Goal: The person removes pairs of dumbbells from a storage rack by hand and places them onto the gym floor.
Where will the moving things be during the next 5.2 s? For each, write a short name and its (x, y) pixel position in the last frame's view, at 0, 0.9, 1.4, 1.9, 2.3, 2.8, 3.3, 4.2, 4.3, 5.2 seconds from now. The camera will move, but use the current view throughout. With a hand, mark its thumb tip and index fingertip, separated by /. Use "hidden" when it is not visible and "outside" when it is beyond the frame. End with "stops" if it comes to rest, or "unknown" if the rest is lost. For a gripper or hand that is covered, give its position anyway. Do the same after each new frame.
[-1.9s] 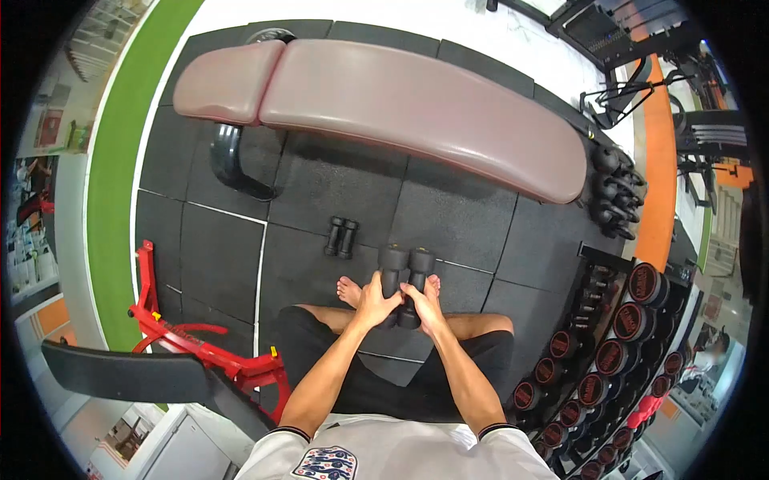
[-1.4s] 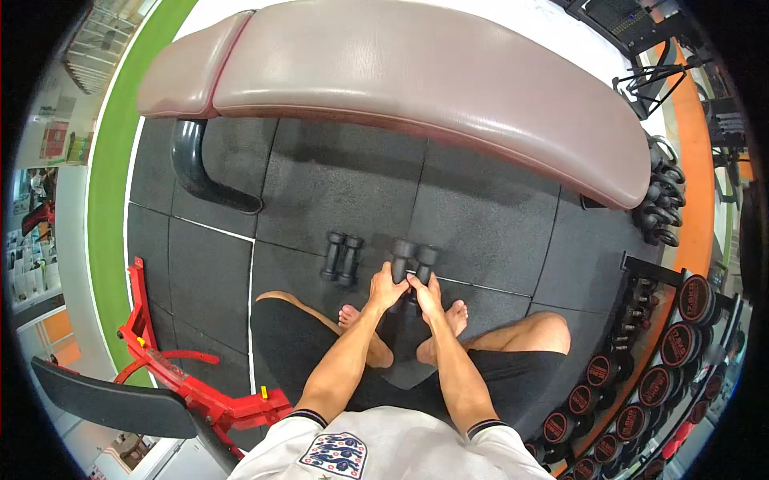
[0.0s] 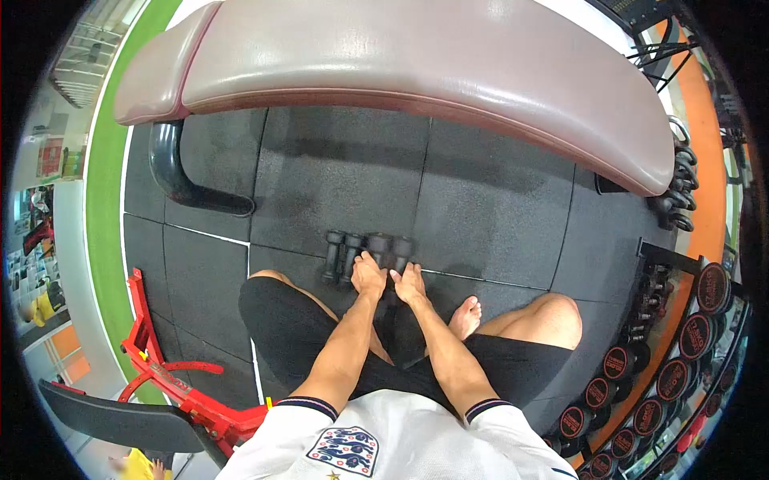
left hand: (386, 272)/(365, 258) outside/(379, 459) outside unknown
right hand: (392, 274)/(409, 262) (536, 458)/(555, 411) outside unknown

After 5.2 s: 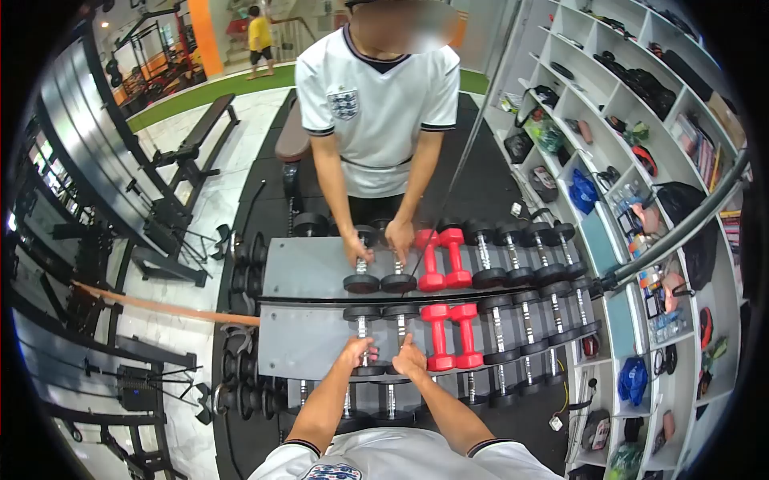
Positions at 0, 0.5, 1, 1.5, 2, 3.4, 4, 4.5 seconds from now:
round black 2.5 kg dumbbell with chrome handle: (363, 340) (362, 341) (359, 379) (340, 411) (343, 442) outside outside outside
round black 2.5 kg dumbbell with chrome handle: (402, 338) (403, 339) (402, 337) (392, 372) (392, 425) outside outside outside
left hand: (374, 339)/(371, 342) (374, 338)/(368, 341) (371, 371)/(364, 376) (353, 404)/(345, 411) (357, 436)/(345, 441) outside outside outside
right hand: (395, 358)/(412, 335) (399, 357)/(412, 336) (395, 353)/(406, 341) (379, 369)/(381, 370) (373, 420)/(388, 422) outside outside outside

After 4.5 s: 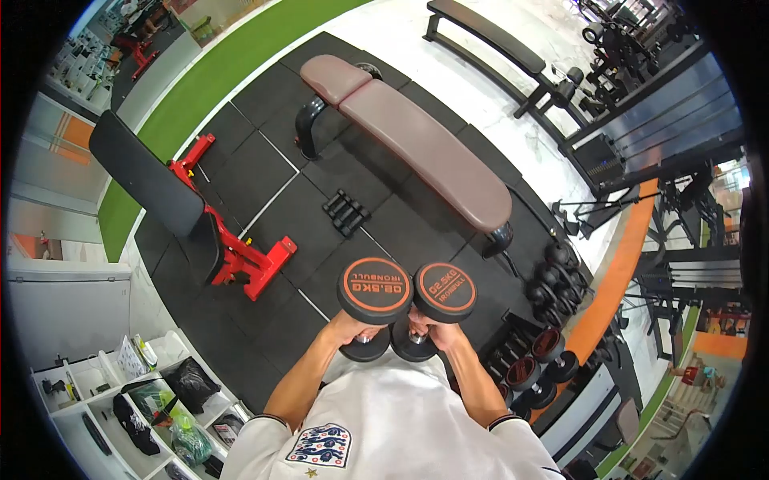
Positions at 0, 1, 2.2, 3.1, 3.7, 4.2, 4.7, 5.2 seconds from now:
round black 2.5 kg dumbbell with chrome handle: (369, 322) (336, 240) (367, 229) (365, 235) (380, 230) (402, 274) hidden hidden
round black 2.5 kg dumbbell with chrome handle: (427, 323) (362, 271) (377, 254) (379, 253) (374, 253) (374, 253) hidden hidden
left hand: (388, 316)/(384, 321) (345, 242)/(343, 243) (371, 234)/(368, 235) (367, 237)/(364, 238) (368, 239)/(369, 235) (436, 278)/(433, 280) (504, 402)/(503, 402) (527, 440)/(518, 440)
right hand: (410, 316)/(419, 316) (360, 244)/(364, 250) (378, 239)/(378, 243) (371, 245)/(384, 249) (390, 262)/(397, 258) (413, 351)/(422, 352) (459, 426)/(469, 432) (494, 450)/(499, 452)

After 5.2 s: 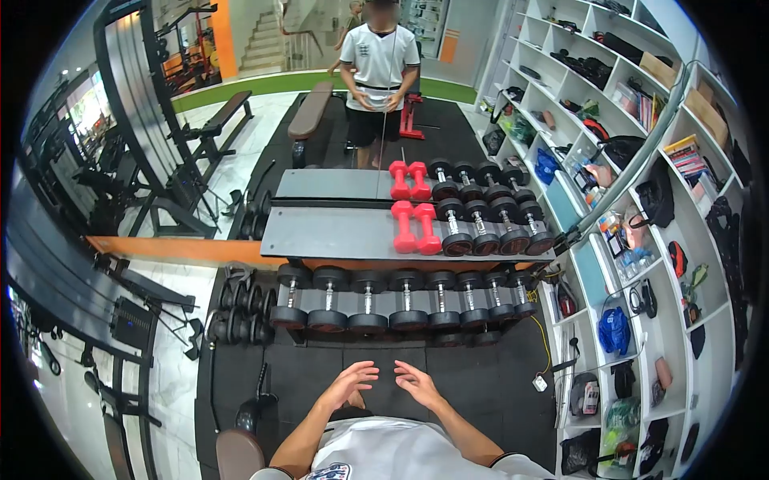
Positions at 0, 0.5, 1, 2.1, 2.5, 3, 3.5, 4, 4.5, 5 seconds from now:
red hex dumbbell: (404, 227) (404, 227) (404, 227) (404, 227) (404, 227) (404, 227) (404, 225) (404, 223) (389, 228) (380, 225)
left hand: (364, 374)/(373, 364) (378, 313)/(386, 310) (423, 275)/(425, 272) (420, 242)/(414, 224) (420, 242)/(411, 234) (420, 242)/(410, 233) (411, 227)/(394, 226) (414, 219)/(411, 222) (397, 225)/(394, 226) (388, 221)/(385, 222)
right hand: (398, 382)/(398, 364) (406, 330)/(411, 313) (440, 287)/(440, 271) (427, 251)/(421, 234) (423, 248)/(425, 221) (420, 231)/(433, 228) stops

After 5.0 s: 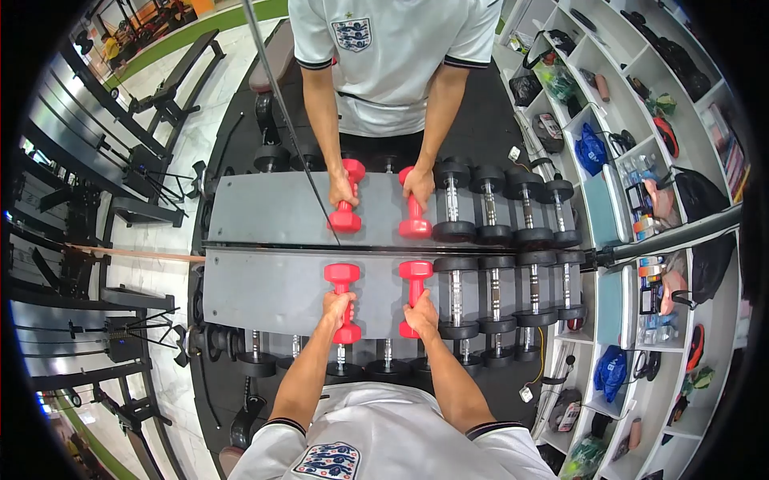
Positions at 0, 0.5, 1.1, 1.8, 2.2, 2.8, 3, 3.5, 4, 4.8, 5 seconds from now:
red hex dumbbell: (416, 299) (415, 298) (415, 300) (413, 299) (390, 305) stops
right hand: (406, 305)/(425, 296) (405, 305)/(424, 295) (404, 304)/(420, 296) (400, 292)/(404, 293) (378, 296)/(382, 297) (377, 289)/(384, 294) stops

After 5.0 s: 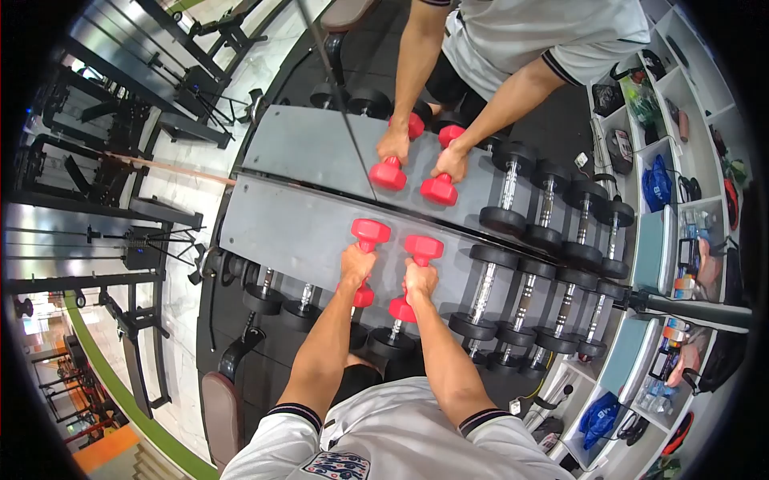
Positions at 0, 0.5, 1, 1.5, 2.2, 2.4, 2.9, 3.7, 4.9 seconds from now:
red hex dumbbell: (362, 262) (349, 310) (286, 414) (292, 470) outside outside outside (304, 441) (305, 407)
red hex dumbbell: (415, 277) (414, 278) (417, 275) (335, 390) outside outside (274, 477) (306, 431) (307, 399)
left hand: (375, 255)/(371, 258) (364, 299)/(360, 302) (295, 408)/(287, 396) (294, 465)/(290, 463) outside outside outside (302, 436)/(302, 435) (302, 402)/(303, 402)
right hand: (409, 262)/(409, 269) (407, 260)/(409, 269) (404, 263)/(407, 268) (324, 392)/(328, 390) outside outside (276, 479)/(275, 479) (304, 432)/(304, 431) (303, 400)/(304, 399)

